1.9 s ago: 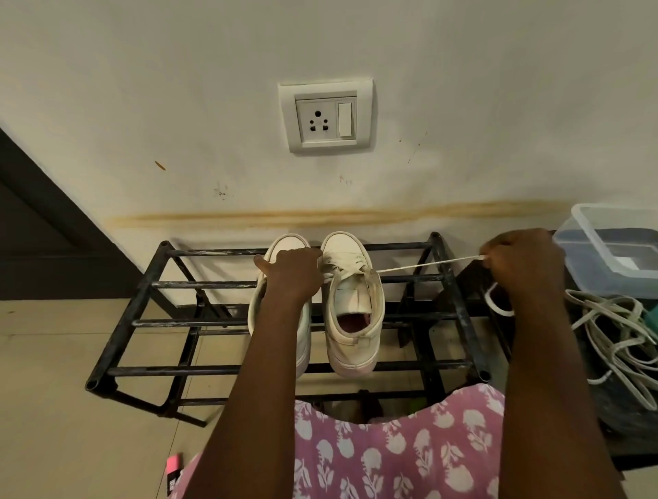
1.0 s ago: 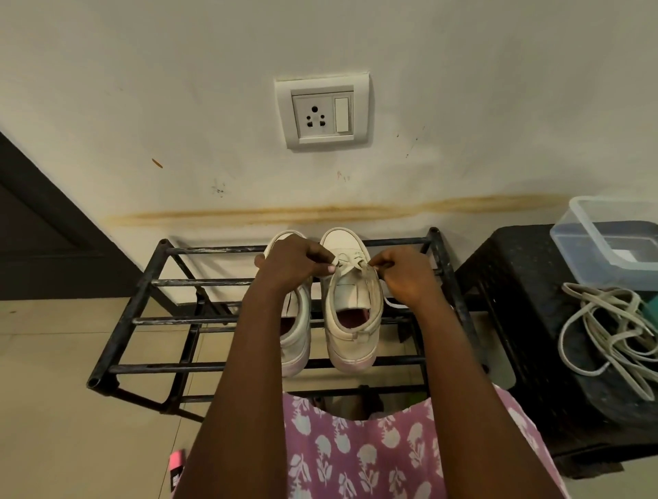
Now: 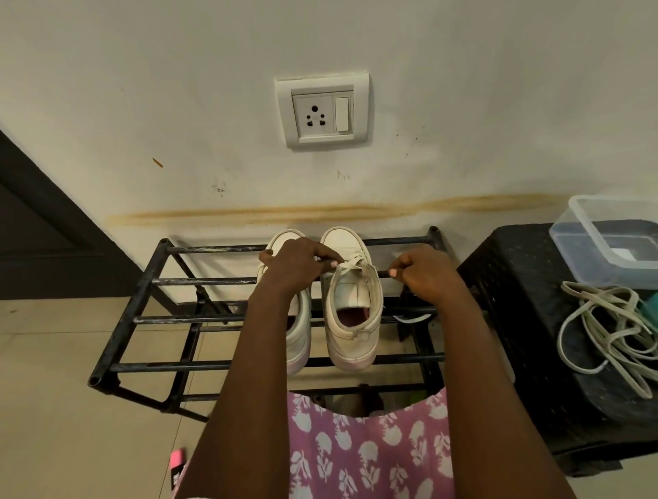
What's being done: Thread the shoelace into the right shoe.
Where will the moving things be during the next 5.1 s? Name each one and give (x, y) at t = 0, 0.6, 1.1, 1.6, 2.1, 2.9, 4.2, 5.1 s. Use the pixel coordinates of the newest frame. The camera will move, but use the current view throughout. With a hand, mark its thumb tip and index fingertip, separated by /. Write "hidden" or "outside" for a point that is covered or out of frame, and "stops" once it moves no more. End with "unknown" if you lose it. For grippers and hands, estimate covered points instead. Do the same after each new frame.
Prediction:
white shoelace: (380, 272) (370, 262) (375, 266) (369, 264) (374, 267) (375, 266) (348, 258) (379, 210)
left hand: (335, 257)/(344, 257) (348, 252)/(350, 254) (348, 258)/(346, 258) (344, 257)/(343, 267) (340, 258)/(347, 260) (309, 265)/(307, 267) (331, 254)/(339, 257) (362, 231)/(375, 230)
right hand: (390, 269)/(384, 270) (371, 258)/(365, 260) (368, 266)/(367, 264) (369, 259)/(367, 274) (380, 260)/(374, 268) (393, 262)/(391, 268) (362, 249)/(353, 241) (387, 177)/(387, 174)

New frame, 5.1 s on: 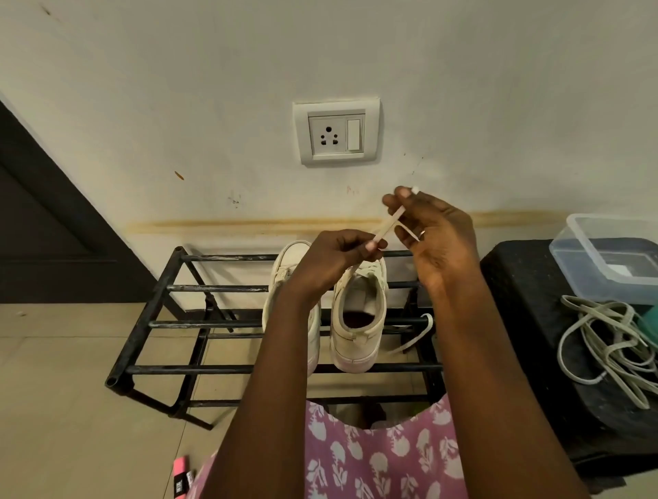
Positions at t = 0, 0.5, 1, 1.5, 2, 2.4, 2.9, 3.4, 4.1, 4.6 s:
white shoelace: (389, 224) (402, 222) (429, 245) (409, 233) (375, 219) (378, 241) (373, 277) (387, 278) (387, 274) (395, 273)
left hand: (372, 243)/(384, 242) (300, 232)/(318, 238) (307, 232)/(318, 235) (392, 216)/(399, 212) (345, 219)/(353, 225) (375, 228)/(378, 233) (364, 271)/(361, 274) (380, 269)/(376, 271) (378, 268)/(371, 268) (367, 267)/(361, 271)
right hand: (397, 194)/(397, 191) (484, 205)/(485, 201) (496, 205)/(494, 200) (391, 216)/(388, 208) (402, 213)/(400, 208) (378, 232)/(379, 226) (383, 285)/(381, 285) (388, 288)/(383, 284) (388, 277)/(386, 275) (416, 264)/(408, 263)

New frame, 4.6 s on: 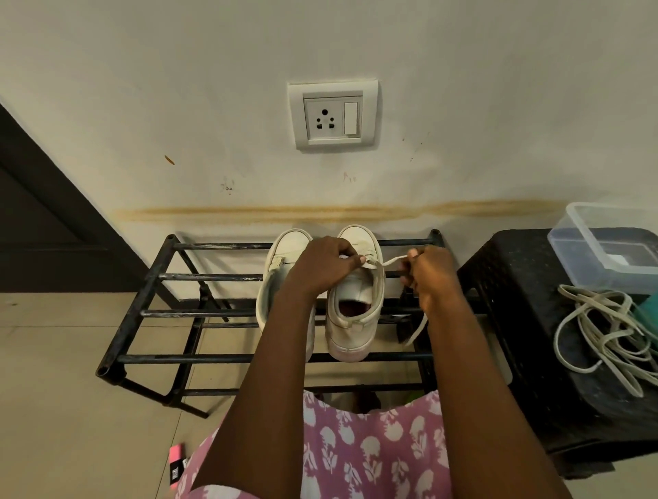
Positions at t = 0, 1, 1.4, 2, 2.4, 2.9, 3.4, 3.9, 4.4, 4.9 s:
white shoelace: (392, 261) (395, 290) (389, 269) (412, 290) (371, 262) (369, 264) (386, 281) (372, 269) (393, 254) (409, 271)
left hand: (364, 255)/(357, 260) (350, 239)/(351, 245) (353, 243)/(354, 249) (344, 243)/(355, 244) (335, 246)/(342, 243) (342, 255)/(344, 265) (341, 274)/(338, 283) (345, 278)/(347, 282) (380, 237)/(383, 233) (393, 231)/(394, 239)
right hand: (413, 253)/(405, 252) (418, 252)/(409, 248) (402, 270)/(389, 268) (436, 288)/(437, 284) (376, 263)/(370, 260) (401, 263)/(366, 261) (404, 287)/(376, 273) (388, 273)/(375, 268) (394, 238)/(390, 242) (432, 236)/(438, 246)

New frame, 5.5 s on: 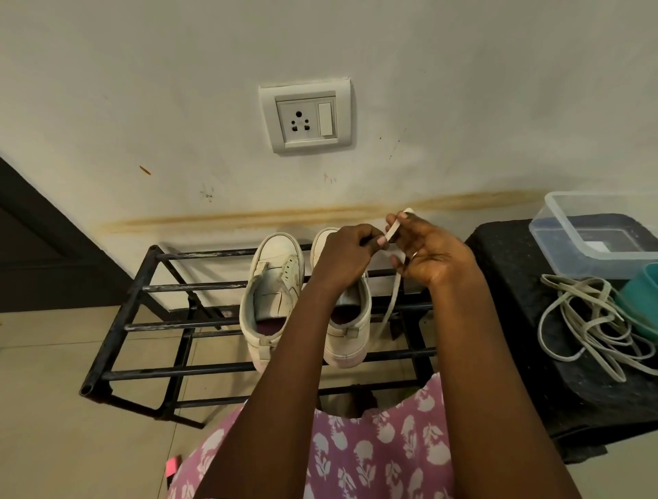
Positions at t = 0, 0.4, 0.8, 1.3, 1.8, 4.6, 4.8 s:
white shoelace: (393, 233) (413, 243) (433, 226) (409, 229) (434, 237) (319, 271) (319, 271)
left hand: (383, 234)/(387, 242) (391, 267)/(396, 272) (390, 260)/(390, 256) (403, 227)/(407, 230) (390, 293)/(383, 292) (313, 277)/(311, 277) (314, 276)/(318, 283)
right hand: (394, 216)/(393, 218) (431, 209)/(434, 206) (452, 174)/(457, 165) (408, 196)/(411, 182) (467, 167)/(474, 155) (327, 269)/(328, 265) (334, 264)/(330, 256)

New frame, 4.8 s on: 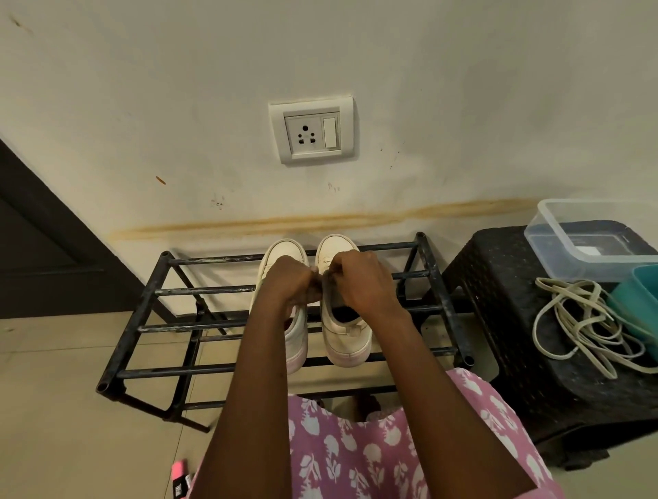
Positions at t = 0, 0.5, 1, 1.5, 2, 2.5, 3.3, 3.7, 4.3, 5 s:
white shoelace: (324, 274) (335, 276) (332, 278) (324, 276) (333, 275) (343, 270) (341, 270) (343, 268) stops
left hand: (319, 279)/(323, 285) (313, 271)/(308, 275) (298, 236)/(294, 243) (260, 241)/(266, 246) (276, 229)/(254, 224) (308, 265)/(310, 266) (318, 259)/(321, 257) (321, 270)/(320, 277) (315, 267)/(316, 273) (322, 267)/(309, 280)
right hand: (338, 267)/(334, 260) (348, 277)/(332, 258) (352, 293)/(359, 270) (352, 289)/(361, 267) (351, 282)/(356, 269) (377, 245)/(375, 237) (356, 270)/(356, 272) (374, 260)/(367, 264) (386, 264)/(376, 270) (363, 268)/(368, 286)

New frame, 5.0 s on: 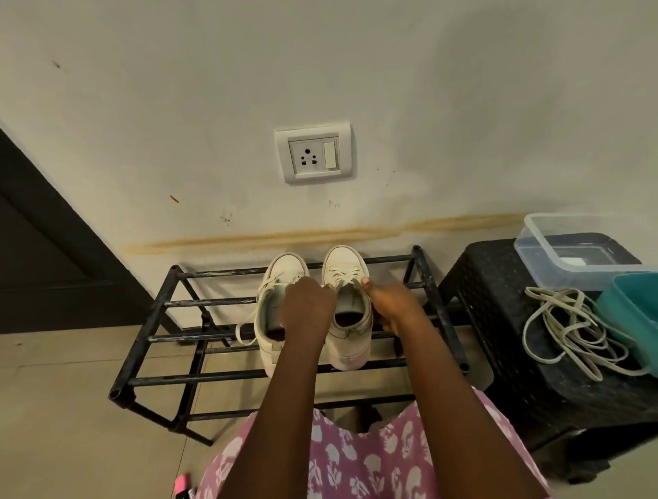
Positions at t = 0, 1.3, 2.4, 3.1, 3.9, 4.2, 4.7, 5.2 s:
white shoelace: (347, 278) (345, 279) (391, 121) (398, 20) (408, 35) (396, 46) (403, 135) (373, 254)
left hand: (324, 279)/(312, 290) (328, 275)/(336, 284) (295, 31)/(317, 4) outside outside outside (351, 241)/(334, 216) (331, 281)/(320, 284)
right hand: (362, 279)/(367, 297) (377, 274)/(369, 275) outside outside outside outside (433, 3)/(438, 8) (370, 222)/(370, 227)

